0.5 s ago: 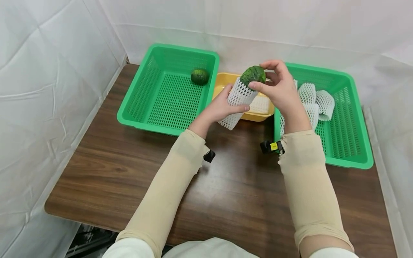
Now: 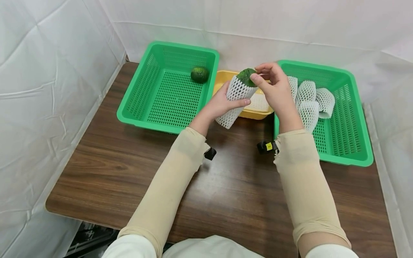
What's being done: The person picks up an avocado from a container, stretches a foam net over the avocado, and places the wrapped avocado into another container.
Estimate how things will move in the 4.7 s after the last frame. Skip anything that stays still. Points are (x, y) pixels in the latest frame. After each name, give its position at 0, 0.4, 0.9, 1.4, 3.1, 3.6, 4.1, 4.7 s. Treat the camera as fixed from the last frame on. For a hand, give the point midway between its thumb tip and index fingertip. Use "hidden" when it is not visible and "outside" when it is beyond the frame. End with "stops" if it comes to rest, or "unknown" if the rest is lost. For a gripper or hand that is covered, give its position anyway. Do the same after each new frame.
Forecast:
large green avocado: (245, 81) (241, 84) (238, 95) (238, 99) (307, 76) (319, 101) (330, 122) (327, 119)
white foam net sleeve: (236, 98) (236, 96) (235, 108) (234, 109) (307, 80) (319, 105) (328, 125) (327, 122)
left hand: (246, 93) (243, 91) (245, 90) (245, 89) (220, 91) (215, 105) stops
right hand: (253, 75) (250, 79) (243, 85) (241, 92) (303, 82) unknown

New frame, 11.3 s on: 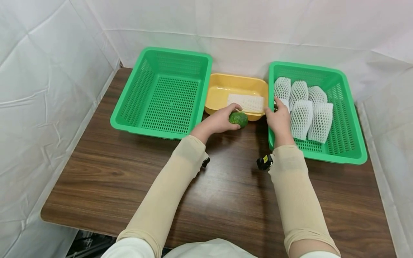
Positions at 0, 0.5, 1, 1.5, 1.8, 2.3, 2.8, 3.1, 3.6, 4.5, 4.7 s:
small dark green avocado: (238, 120) (238, 131) (237, 132) stops
white foam net sleeve: (246, 103) (246, 103) (246, 103) (246, 103) (246, 103) (246, 103) (246, 103) (237, 102) (237, 102) (237, 89) (240, 83)
left hand: (242, 119) (242, 127) (239, 126) (238, 132) (238, 129) (231, 107) (212, 107) stops

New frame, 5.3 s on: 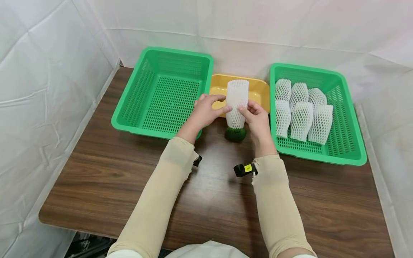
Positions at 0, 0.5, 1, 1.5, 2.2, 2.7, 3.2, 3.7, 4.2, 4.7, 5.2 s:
small dark green avocado: (236, 133) (236, 133) (235, 132) (242, 113) (254, 89) (244, 92) (237, 92) (233, 97) (228, 101) (223, 103) (221, 103)
white foam net sleeve: (237, 103) (237, 101) (223, 100) (225, 103) (228, 104) (227, 106) (225, 105) (224, 107) (222, 108) (219, 108) (218, 108)
left hand: (229, 103) (223, 97) (217, 91) (229, 102) (233, 106) (233, 107) (232, 105) (232, 105) (232, 105) (230, 103) (229, 102)
right hand: (240, 104) (252, 101) (237, 129) (247, 114) (260, 89) (252, 91) (247, 91) (243, 94) (240, 95) (234, 99) (231, 103)

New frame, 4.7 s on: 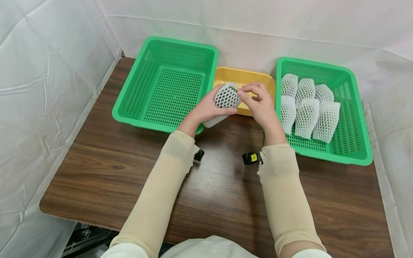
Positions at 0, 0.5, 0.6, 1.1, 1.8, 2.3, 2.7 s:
left hand: (234, 98) (233, 96) (233, 96) (232, 96) (232, 96) (228, 83) unknown
right hand: (239, 94) (235, 99) (235, 100) (235, 102) (232, 101) (240, 92) unknown

